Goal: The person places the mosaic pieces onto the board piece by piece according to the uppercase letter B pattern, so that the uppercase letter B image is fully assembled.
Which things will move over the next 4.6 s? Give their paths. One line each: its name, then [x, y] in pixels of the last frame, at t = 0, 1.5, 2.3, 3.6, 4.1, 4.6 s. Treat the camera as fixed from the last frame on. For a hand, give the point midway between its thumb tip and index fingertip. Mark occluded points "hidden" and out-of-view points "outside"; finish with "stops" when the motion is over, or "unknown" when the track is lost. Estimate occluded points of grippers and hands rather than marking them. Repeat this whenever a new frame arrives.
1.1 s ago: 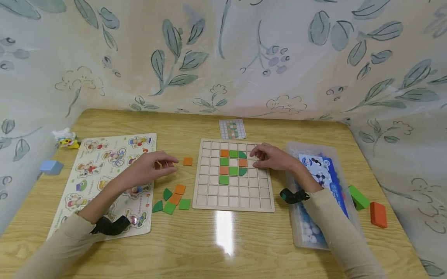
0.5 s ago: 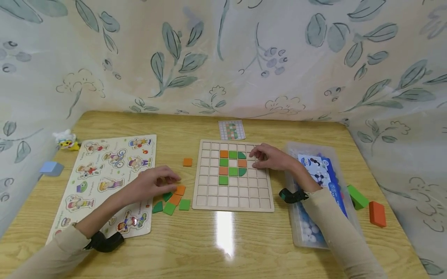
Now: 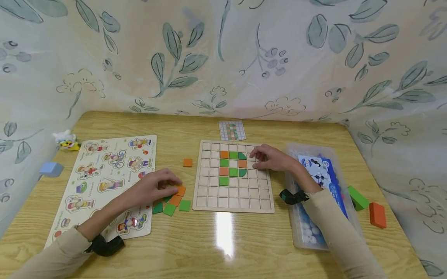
orange square tile: [181, 191] [182, 183] stops

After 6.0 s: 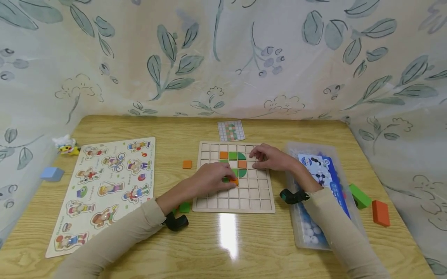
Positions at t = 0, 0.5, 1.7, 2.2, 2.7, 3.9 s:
dark green quarter-circle tile: [166, 200] [166, 200] [166, 200] [166, 200] [168, 197] [167, 191]
left hand: [238, 186] [231, 186] [170, 190] [169, 189] [170, 194] [167, 192]

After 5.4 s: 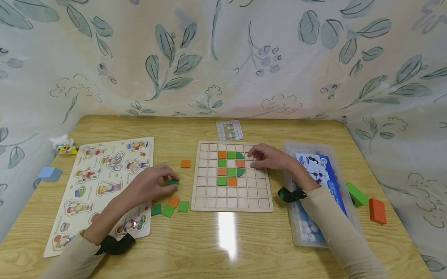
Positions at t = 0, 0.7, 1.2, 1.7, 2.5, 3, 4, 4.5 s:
dark green quarter-circle tile: [172, 182] [239, 180] stops
left hand: [179, 186] [243, 187] [244, 188] [243, 189] [181, 180] [173, 190] [176, 197] [176, 197]

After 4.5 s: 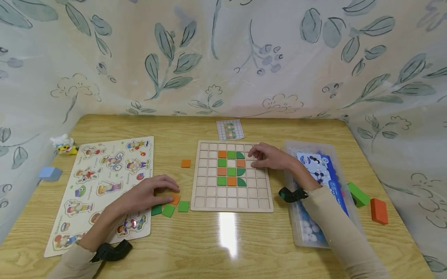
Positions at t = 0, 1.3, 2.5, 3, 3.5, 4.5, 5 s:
orange square tile: [175, 198] [175, 189] [218, 193] [223, 192] stops
left hand: [177, 197] [177, 192] [220, 196] [224, 195] [223, 195] [176, 208] [173, 211]

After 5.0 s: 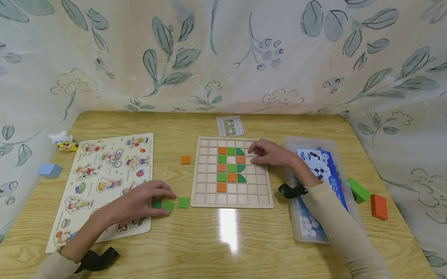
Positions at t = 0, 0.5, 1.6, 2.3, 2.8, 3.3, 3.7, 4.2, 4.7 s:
light green square tile: [168, 206] [168, 208] [169, 207] [169, 206] [169, 206] [169, 206] [169, 206] [171, 204] [216, 199]
left hand: [173, 207] [173, 209] [174, 208] [174, 209] [173, 209] [172, 210] [171, 210] [174, 206] [216, 204]

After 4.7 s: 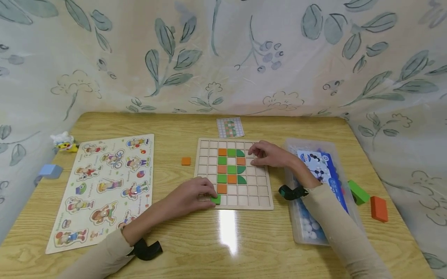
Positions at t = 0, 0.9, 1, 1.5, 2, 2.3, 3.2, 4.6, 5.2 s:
left hand: [216, 205] [224, 205] [224, 205] [204, 186] [171, 177] [171, 179] [188, 159] stops

